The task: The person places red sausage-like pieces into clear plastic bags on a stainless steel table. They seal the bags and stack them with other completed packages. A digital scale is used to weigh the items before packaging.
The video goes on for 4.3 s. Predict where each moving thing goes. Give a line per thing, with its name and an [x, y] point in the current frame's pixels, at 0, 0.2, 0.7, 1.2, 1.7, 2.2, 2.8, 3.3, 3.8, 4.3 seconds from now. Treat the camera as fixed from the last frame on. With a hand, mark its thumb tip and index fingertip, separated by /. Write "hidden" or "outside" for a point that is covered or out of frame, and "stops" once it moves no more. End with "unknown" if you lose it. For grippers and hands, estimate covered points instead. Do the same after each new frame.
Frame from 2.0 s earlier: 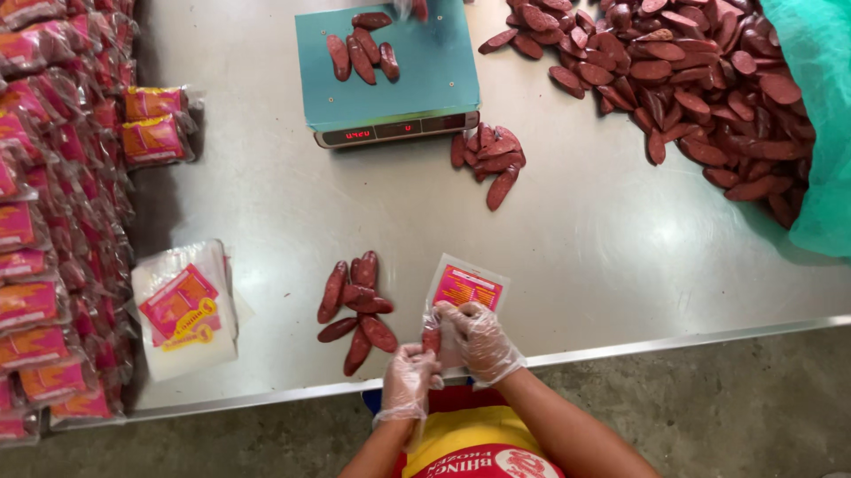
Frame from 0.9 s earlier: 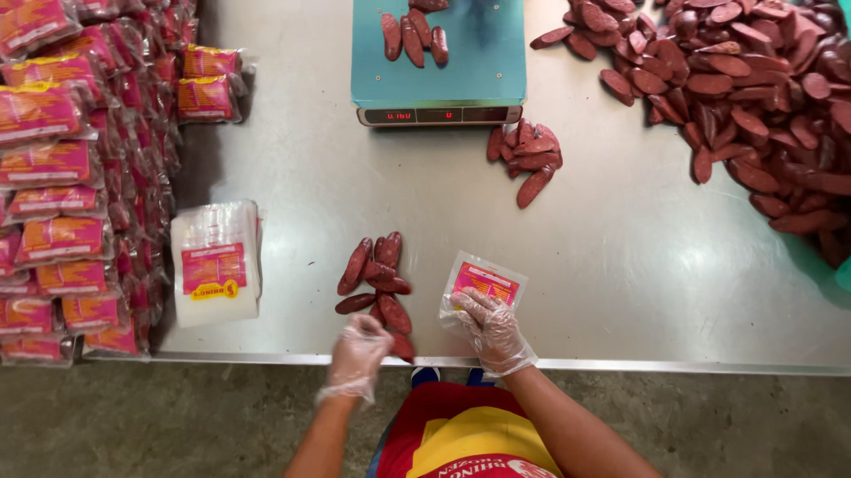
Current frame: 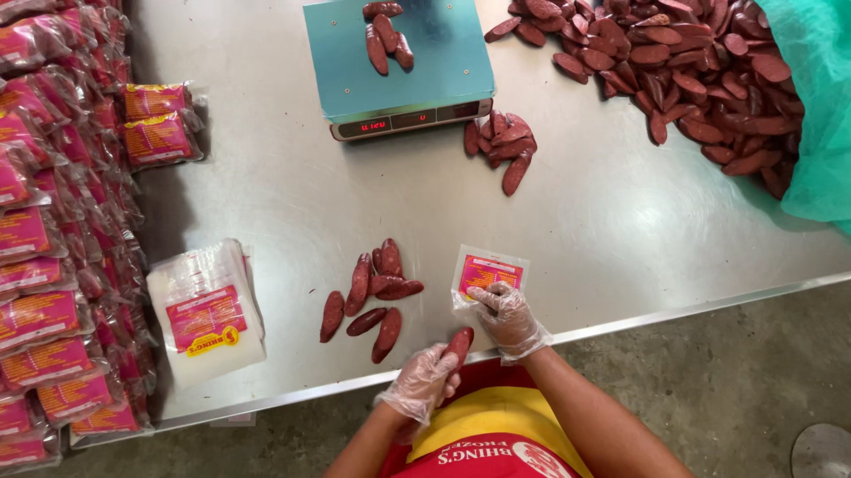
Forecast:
red sausage slice: [457, 349] [461, 329] [456, 331] hidden hidden hidden hidden hidden hidden hidden
red sausage slice: [400, 289] [400, 289] [400, 289] [400, 289] [400, 289] [430, 308] [466, 329] hidden hidden hidden
red sausage slice: [391, 259] [391, 259] [391, 259] [391, 259] [391, 259] [391, 259] [391, 259] [391, 259] [402, 255] [479, 325]
left hand: [458, 353]/[462, 354] [462, 344]/[467, 337] [460, 345]/[457, 331] [464, 312]/[457, 311] [442, 305]/[439, 300] [383, 310]/[370, 293] [476, 337]/[464, 332] [469, 303]/[467, 308] [411, 275]/[392, 258] [477, 341]/[472, 331]
right hand: [478, 308]/[472, 290] [474, 307]/[469, 288] [478, 308]/[471, 284] [478, 316]/[467, 298] [474, 316]/[464, 301] [488, 304]/[484, 276] [494, 304]/[482, 276] [488, 312]/[478, 293] [510, 301]/[490, 264] [508, 305]/[497, 267]

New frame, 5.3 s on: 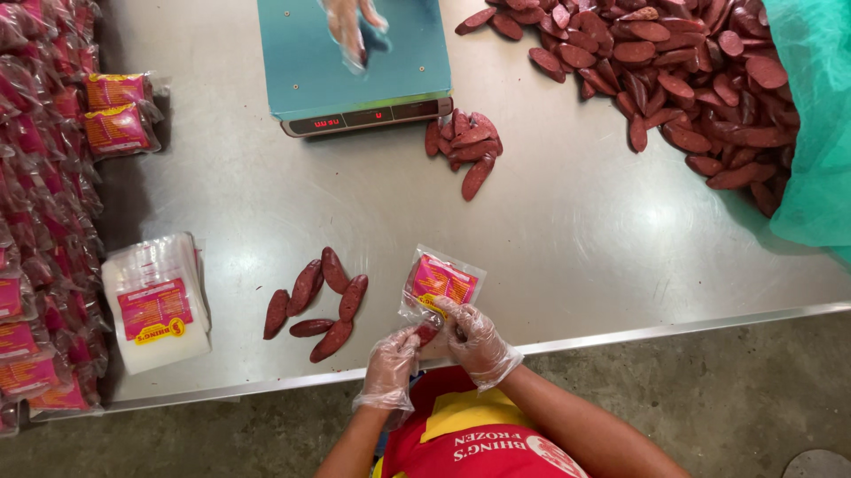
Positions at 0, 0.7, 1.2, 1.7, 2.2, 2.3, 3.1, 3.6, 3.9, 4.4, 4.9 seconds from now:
red sausage slice: [352, 297] [352, 297] [377, 294] [428, 336] hidden hidden hidden hidden hidden hidden hidden
red sausage slice: [331, 341] [331, 341] [331, 341] [331, 341] [331, 341] [331, 341] [331, 341] [344, 348] [368, 357] hidden hidden
left hand: [418, 336]/[421, 328] [432, 327]/[437, 322] [378, 301]/[367, 290] [424, 347]/[426, 325] [441, 336]/[434, 332] [441, 331]/[433, 327] [430, 314]/[433, 306] [353, 362]/[343, 345] [370, 365]/[369, 351] [429, 325]/[439, 313] [384, 299]/[370, 289]
right hand: [451, 328]/[439, 301] [457, 326]/[444, 306] [452, 313]/[445, 291] [455, 296]/[445, 288] [424, 290]/[404, 290] [424, 306]/[400, 307] [422, 279]/[405, 277] [406, 342]/[405, 300] [436, 320]/[434, 292] [429, 325]/[431, 296] [431, 317]/[429, 292]

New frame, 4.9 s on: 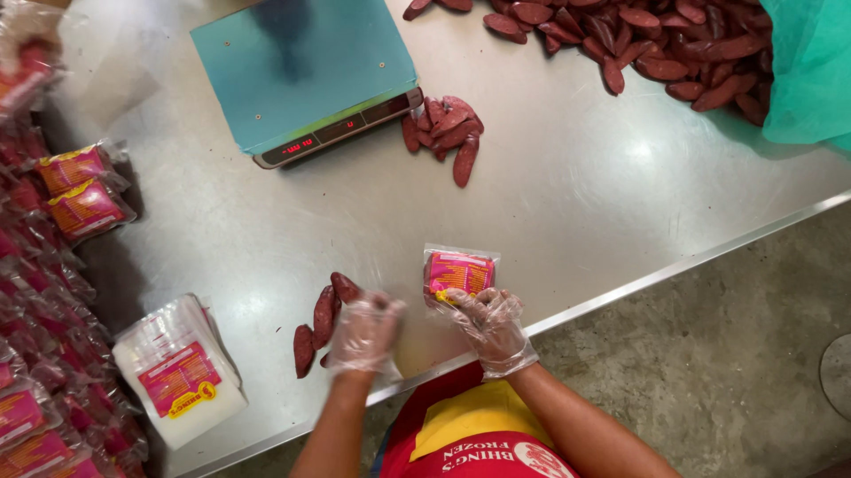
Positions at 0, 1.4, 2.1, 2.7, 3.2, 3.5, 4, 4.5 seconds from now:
dark red sausage slice: [343, 358] [343, 358] [408, 353] hidden hidden hidden hidden hidden
red sausage slice: [324, 315] [324, 315] [324, 315] [324, 315] [307, 301] [439, 348] hidden hidden
left hand: [406, 314]/[389, 308] [441, 309]/[448, 312] [398, 362]/[393, 350] [464, 319]/[469, 317] [317, 311]/[312, 296] [439, 350]/[445, 336] [455, 319]/[459, 320] [327, 322]/[329, 302]
right hand: [458, 319]/[449, 296] [449, 317]/[437, 295] [481, 325]/[476, 295] [477, 322]/[468, 299] [471, 319]/[466, 293] [467, 320]/[459, 298] [470, 319]/[461, 300] [459, 314]/[449, 289]

